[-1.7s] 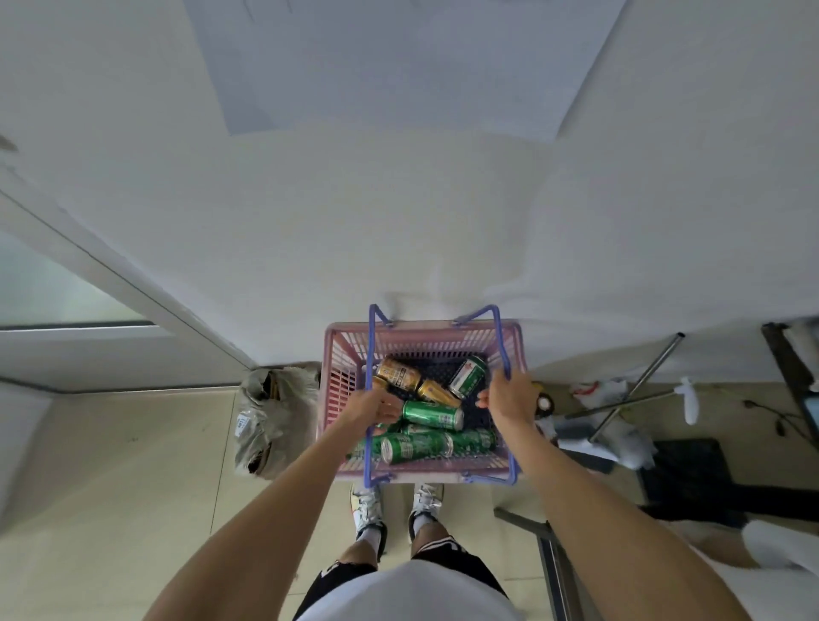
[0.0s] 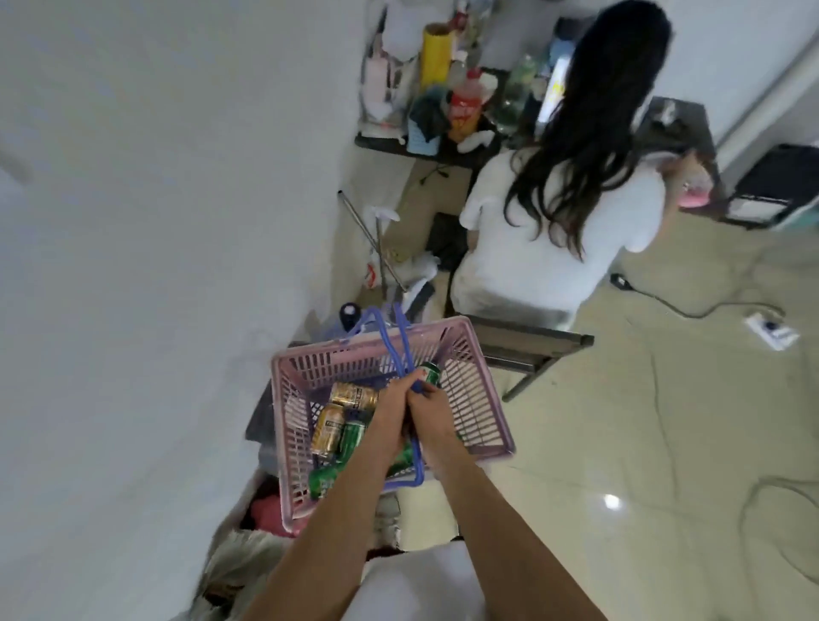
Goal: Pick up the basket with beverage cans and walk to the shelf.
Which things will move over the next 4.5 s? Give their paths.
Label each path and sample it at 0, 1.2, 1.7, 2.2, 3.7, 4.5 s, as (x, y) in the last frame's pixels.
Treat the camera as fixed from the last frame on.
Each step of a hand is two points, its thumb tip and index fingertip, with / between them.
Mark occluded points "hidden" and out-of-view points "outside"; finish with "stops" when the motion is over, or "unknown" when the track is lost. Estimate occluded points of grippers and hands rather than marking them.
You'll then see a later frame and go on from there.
pink shopping basket with blue handles: (384, 416) outside outside outside outside outside
left hand: (428, 371)/(438, 387) outside outside outside outside outside

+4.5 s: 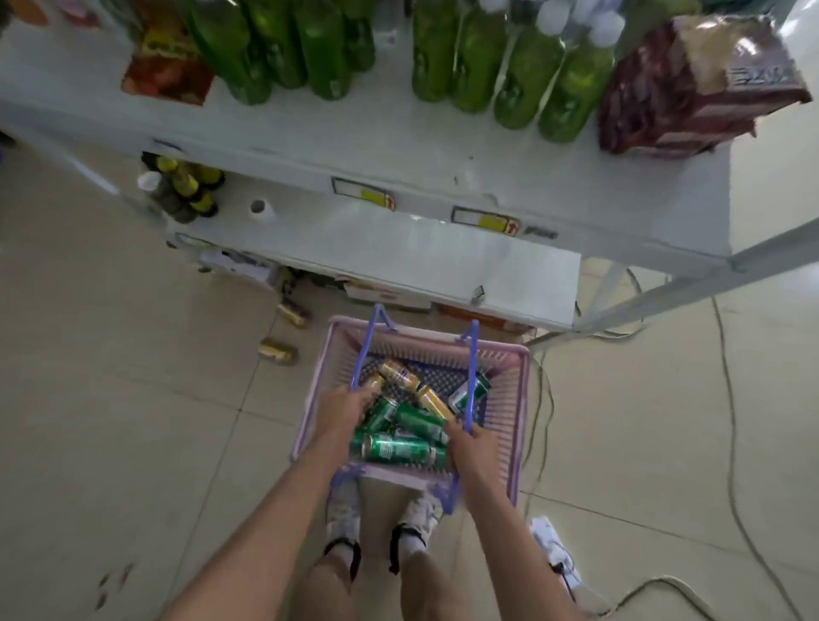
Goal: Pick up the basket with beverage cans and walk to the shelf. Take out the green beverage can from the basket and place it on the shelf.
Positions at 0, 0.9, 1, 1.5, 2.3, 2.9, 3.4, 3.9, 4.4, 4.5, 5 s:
pink shopping basket with blue handles: (415, 410) (424, 364) (424, 365) (424, 360) (427, 351) stops
tall green Sprite can: (397, 449) (397, 449) (397, 449) (397, 449) (397, 449) (397, 449) (415, 370) (411, 379) (414, 356) (416, 351) (415, 308)
tall green Sprite can: (448, 395) (448, 395) (448, 395) (448, 395) (448, 395) (448, 395) (448, 395) (446, 392) (438, 370) (436, 357) (445, 314)
left hand: (371, 388)/(366, 401) (347, 373)/(344, 378) (354, 392)/(339, 389) (360, 390)/(351, 366) (362, 390)/(347, 367) (410, 384)/(406, 369) (421, 392)/(420, 377) (424, 391)/(429, 368) (419, 355)/(433, 333) (421, 345)/(436, 325) (420, 291)/(429, 261)
right hand: (442, 432)/(449, 442) (486, 400)/(508, 406) (470, 410)/(505, 417) (463, 417)/(496, 427) (458, 406)/(489, 412) (454, 395)/(452, 393) (456, 389)/(459, 387) (453, 405)/(454, 383) (441, 381)/(456, 372) (442, 369)/(459, 361) (454, 317)/(451, 310)

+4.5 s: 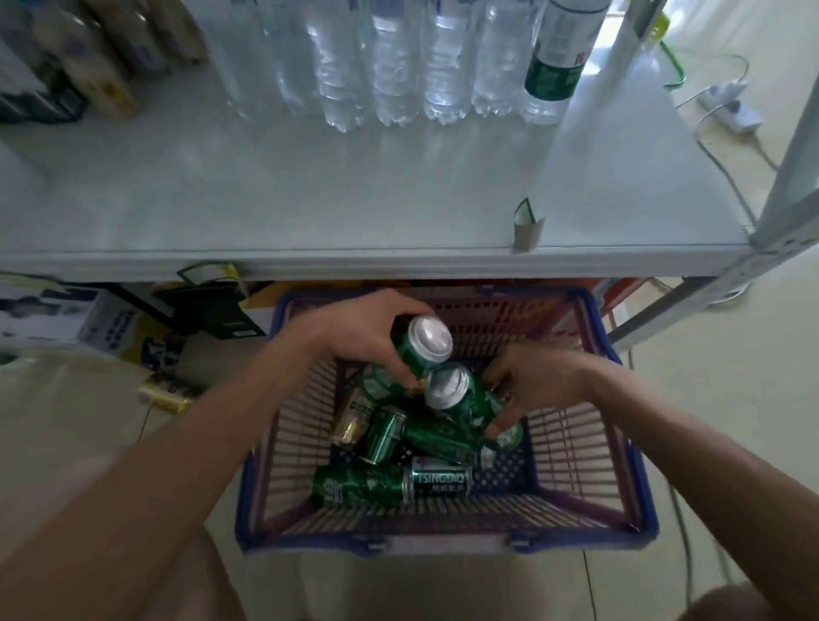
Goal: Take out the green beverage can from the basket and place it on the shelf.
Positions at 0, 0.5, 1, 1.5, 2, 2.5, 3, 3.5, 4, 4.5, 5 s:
tall green Sprite can: (409, 356) (359, 170) (340, 131) (345, 103) (353, 89) (343, 83) stops
tall green Sprite can: (471, 405) (475, 226) (463, 119) (419, 123) (415, 92) (403, 77) stops
tall green Sprite can: (360, 487) (360, 487) (360, 487) (360, 487) (360, 487) (360, 487) (360, 487) (360, 487) (365, 488) (390, 434) (391, 245)
tall green Sprite can: (442, 440) (442, 440) (442, 440) (442, 440) (442, 440) (442, 440) (442, 440) (442, 440) (442, 439) (455, 383) (484, 243)
left hand: (420, 386)/(442, 333) (379, 215)/(384, 126) (379, 149)/(350, 92) (385, 178)/(354, 131) (383, 162)/(357, 133) (369, 159)/(336, 119) (369, 190)/(359, 163) (431, 293)/(426, 295) (363, 502)/(377, 463) (391, 459)/(414, 398) (400, 282)/(407, 221)
right hand: (483, 433)/(514, 403) (495, 272)/(477, 261) (451, 161)/(464, 132) (410, 180)/(437, 136) (415, 162)/(431, 141) (438, 156)/(439, 138) (439, 192)/(419, 174) (414, 347)/(416, 363) (446, 460)/(471, 444) (457, 396)/(463, 343) (490, 285)/(485, 244)

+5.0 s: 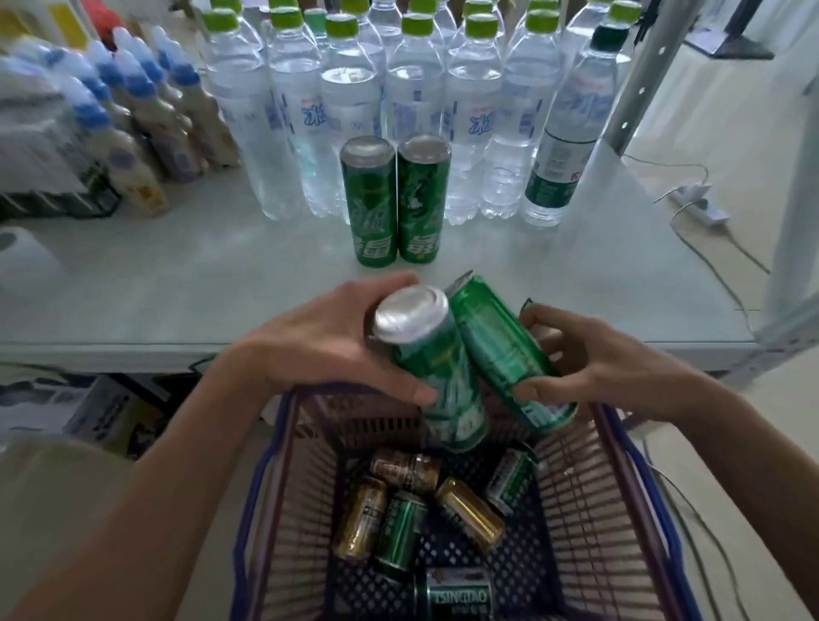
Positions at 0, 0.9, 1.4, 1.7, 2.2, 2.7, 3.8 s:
tall green Sprite can: (433, 366) (477, 241) (453, 238) (454, 206) (484, 230) (481, 225) (474, 192)
tall green Sprite can: (509, 350) (542, 241) (554, 236) (548, 234) (539, 234) (537, 234) (524, 202)
left hand: (428, 391)/(433, 326) (487, 289)/(458, 239) (455, 258)/(428, 233) (458, 209)/(407, 173) (510, 225)/(486, 169) (485, 280)/(458, 276) (397, 271)/(399, 263)
right hand: (517, 391)/(505, 345) (526, 231)/(558, 203) (514, 261)/(534, 245) (513, 261)/(537, 245) (507, 282)/(536, 244) (517, 288)/(528, 235) (509, 245)/(524, 222)

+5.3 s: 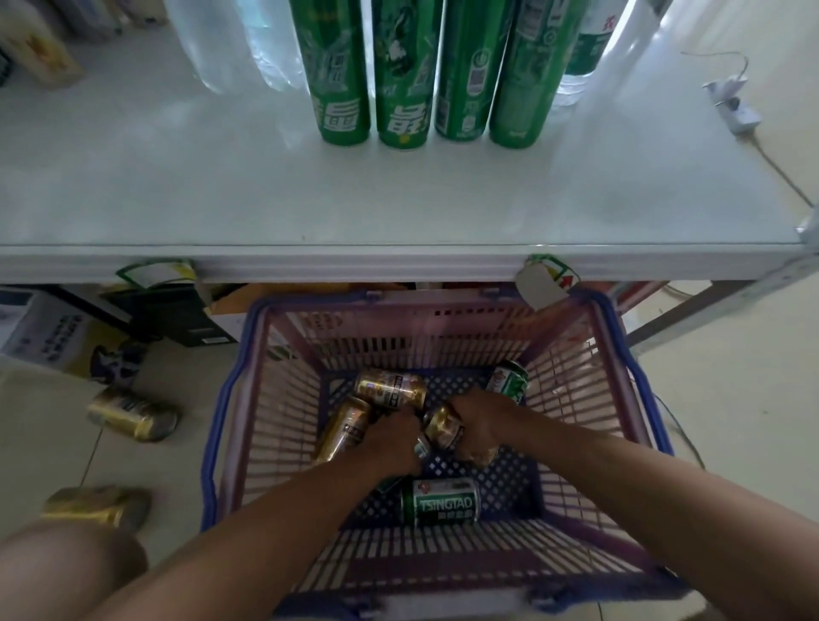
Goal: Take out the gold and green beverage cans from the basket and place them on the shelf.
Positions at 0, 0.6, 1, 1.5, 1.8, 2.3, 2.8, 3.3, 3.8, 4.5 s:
green Tsingtao beer can: (403, 461) (423, 354) (404, 141) (357, 97) (385, 91) (470, 101) (386, 113) (318, 105) (314, 100) (318, 112)
gold beer can: (458, 434) (532, 307) (595, 160) (581, 145) (575, 137) (564, 136) (479, 121) (407, 109) (402, 100) (407, 99)
left hand: (421, 473)/(411, 423) (433, 389)/(453, 312) (416, 158)/(396, 98) (326, 90)/(354, 106) (396, 130)/(410, 123) (498, 163)/(440, 114) (423, 194)/(369, 102) (371, 187)/(318, 99) (370, 182)/(322, 102) (344, 198)/(320, 149)
right hand: (460, 459)/(457, 425) (518, 363)/(519, 270) (557, 223)/(600, 152) (535, 197)/(594, 141) (534, 183)/(574, 144) (518, 173)/(562, 141) (434, 201)/(477, 138) (386, 181)/(423, 118) (379, 170)/(422, 112) (429, 206)/(448, 134)

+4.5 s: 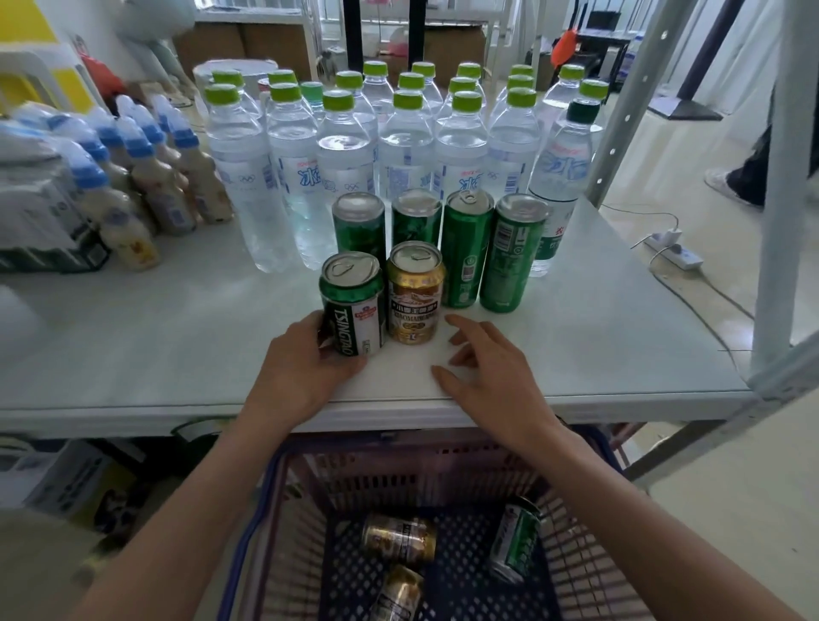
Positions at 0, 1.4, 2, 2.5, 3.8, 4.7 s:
gold beer can: (397, 595) (392, 620) outside (426, 582) (482, 315) (470, 291)
green Tsingtao beer can: hidden outside (450, 567) (504, 431) (545, 306) (531, 289)
left hand: (366, 361)/(347, 321) outside/(380, 617) outside/(410, 588) (444, 619)/(430, 563) (510, 353)/(453, 319) (470, 349)/(454, 372)
right hand: (436, 365)/(448, 309) outside outside/(443, 530) (491, 491)/(505, 404) (519, 359)/(540, 317) (509, 340)/(543, 307)

